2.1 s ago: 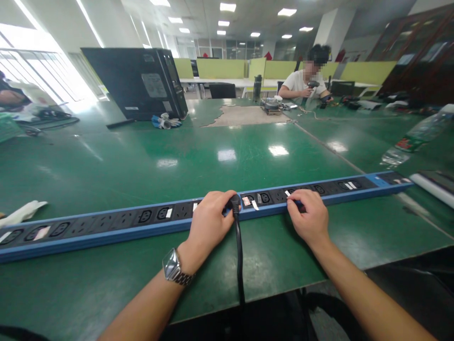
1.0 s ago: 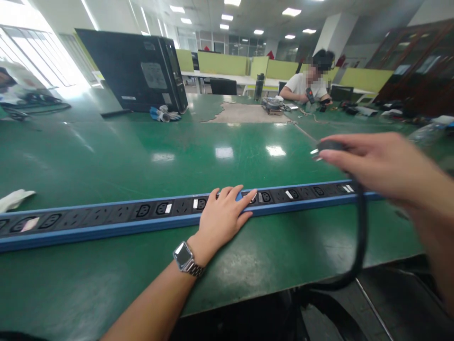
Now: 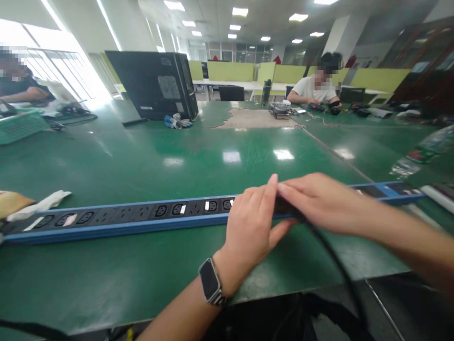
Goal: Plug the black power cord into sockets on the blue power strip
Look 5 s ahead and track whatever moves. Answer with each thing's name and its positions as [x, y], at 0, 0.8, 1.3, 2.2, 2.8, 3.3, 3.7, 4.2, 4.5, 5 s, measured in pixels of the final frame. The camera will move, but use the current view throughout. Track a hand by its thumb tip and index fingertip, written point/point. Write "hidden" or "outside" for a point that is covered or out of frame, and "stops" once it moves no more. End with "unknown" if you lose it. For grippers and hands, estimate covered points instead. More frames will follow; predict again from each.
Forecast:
black power cord with plug: [331, 254] [184, 258] [186, 256] [254, 248] [324, 240] [391, 227] [389, 240] [302, 251] [165, 254] [177, 258]
left hand: [286, 218]/[275, 182] [205, 204]/[203, 199] [205, 213]/[205, 203] [255, 198]/[254, 188] [265, 216]/[260, 188] [265, 214]/[263, 198] [269, 212]/[263, 193] [289, 204]/[286, 165] [193, 188]/[191, 178] [202, 207]/[201, 197]
right hand: [281, 182]/[290, 191] [302, 207]/[292, 208] [301, 210]/[292, 207] [297, 210]/[290, 207] [295, 191]/[291, 192] [335, 153]/[330, 148] [347, 192]/[340, 191] [280, 192]/[276, 177] [282, 202]/[281, 194] [290, 209]/[288, 204]

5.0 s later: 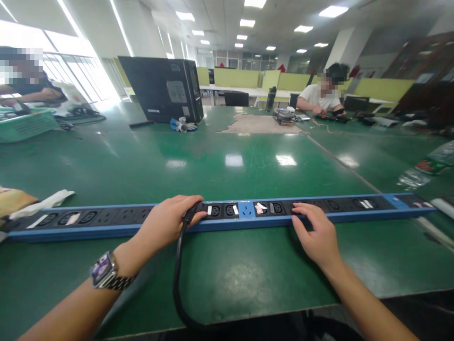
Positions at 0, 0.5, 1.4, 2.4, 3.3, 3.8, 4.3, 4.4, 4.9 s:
black power cord with plug: [178, 267] [186, 263] [260, 258] hidden [324, 287] [161, 272] [187, 268] [191, 269] [185, 269]
left hand: [205, 213]/[204, 203] [195, 219]/[201, 204] [253, 203]/[258, 186] [248, 210]/[246, 201] [292, 229]/[289, 191] [195, 212]/[195, 200] [203, 214]/[200, 206] [202, 213]/[197, 208] [206, 205]/[201, 194]
right hand: [295, 218]/[293, 213] [293, 218]/[289, 214] [303, 206]/[298, 202] unknown

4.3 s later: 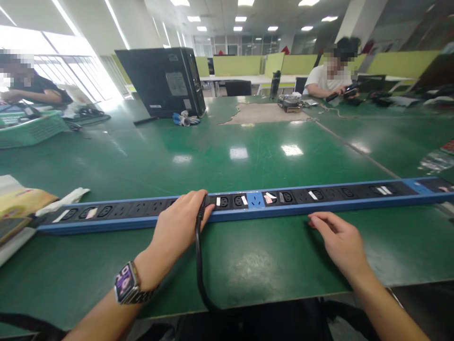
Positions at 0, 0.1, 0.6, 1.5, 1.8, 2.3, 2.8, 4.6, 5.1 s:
black power cord with plug: [199, 258] [203, 258] [197, 259] [258, 253] [248, 248] [263, 253] [335, 247] [426, 245] [378, 265]
left hand: [212, 206]/[208, 198] [210, 205]/[205, 200] [214, 197]/[208, 187] [264, 201]/[259, 196] [265, 196]/[262, 194] [261, 204]/[262, 194] [316, 190]/[333, 134] [240, 201]/[235, 192] [278, 215]/[270, 181]
right hand: [313, 219]/[309, 219] [312, 219]/[307, 220] [311, 218]/[305, 223] [308, 219]/[303, 224] [308, 219]/[304, 225] [308, 219]/[304, 225] [317, 186]/[305, 175] [368, 185]/[361, 182] [309, 193]/[310, 185]

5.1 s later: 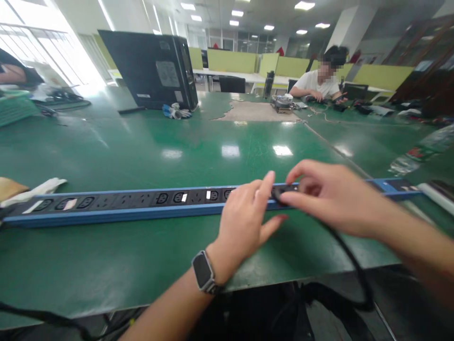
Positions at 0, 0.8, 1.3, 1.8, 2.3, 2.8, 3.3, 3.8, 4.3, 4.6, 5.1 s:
black power cord with plug: [345, 248] [186, 250] [243, 240] [248, 242] [253, 244] [300, 237] [312, 236] [315, 237] [371, 230] [396, 234] [391, 233]
left hand: [264, 207]/[259, 175] [202, 196]/[202, 187] [252, 194]/[252, 186] [250, 195]/[249, 185] [248, 199]/[252, 191] [289, 188]/[291, 179] [293, 197]/[292, 181] [233, 203]/[225, 186] stops
right hand: [293, 186]/[295, 180] [289, 209]/[287, 209] [288, 209]/[285, 210] [289, 209]/[286, 211] [289, 209]/[286, 211] [302, 204]/[298, 208] [295, 189]/[293, 186] [290, 188]/[291, 187] [347, 182]/[346, 177] [353, 189]/[349, 182] [350, 185]/[348, 182]

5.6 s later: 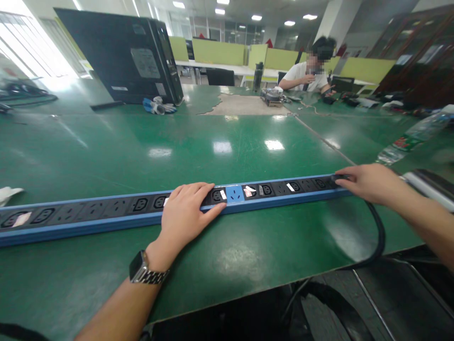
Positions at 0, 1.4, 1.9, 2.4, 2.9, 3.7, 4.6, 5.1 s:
black power cord with plug: [379, 225] [172, 262] [240, 245] [238, 245] [232, 245] [238, 248] [321, 231] [331, 230]
left hand: [224, 203]/[216, 187] [192, 187]/[192, 174] [246, 195]/[246, 190] [238, 196]/[245, 187] [241, 198]/[251, 184] [234, 198]/[246, 190] [247, 199]/[245, 172] [214, 212]/[205, 186]
right hand: [338, 182]/[337, 177] [283, 214]/[280, 215] [283, 214]/[280, 218] [282, 215]/[278, 220] [281, 215]/[278, 221] [281, 216]/[278, 222] [287, 180]/[285, 179] [300, 172]/[298, 170]

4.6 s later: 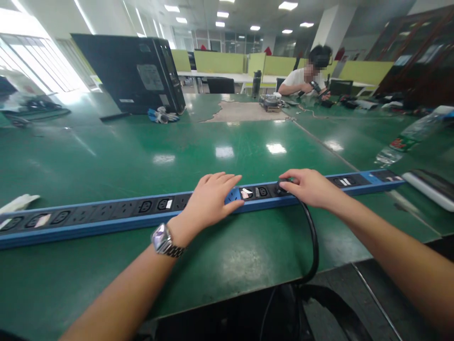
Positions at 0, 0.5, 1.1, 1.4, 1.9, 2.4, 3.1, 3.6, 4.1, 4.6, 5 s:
black power cord with plug: [314, 231] [322, 230] [371, 223] [387, 224] [375, 224] [174, 262] [166, 261] [240, 244] [214, 244] [295, 236] [304, 237]
left hand: [242, 202]/[240, 176] [211, 215]/[203, 190] [211, 214]/[202, 190] [211, 214]/[202, 191] [239, 219]/[225, 183] [169, 207]/[171, 193] [173, 199]/[172, 184] [232, 199]/[231, 188] [232, 181]/[229, 170] [280, 193]/[282, 183] [270, 199]/[268, 176]
right hand: [280, 183]/[279, 181] [292, 174]/[290, 173] [325, 179]/[324, 177] [339, 182]/[338, 177] [312, 175]/[312, 168] [284, 207]/[284, 206] [283, 214]/[283, 219] [281, 214]/[280, 220] [281, 214]/[280, 222] [293, 207]/[290, 214] [283, 185]/[286, 191]

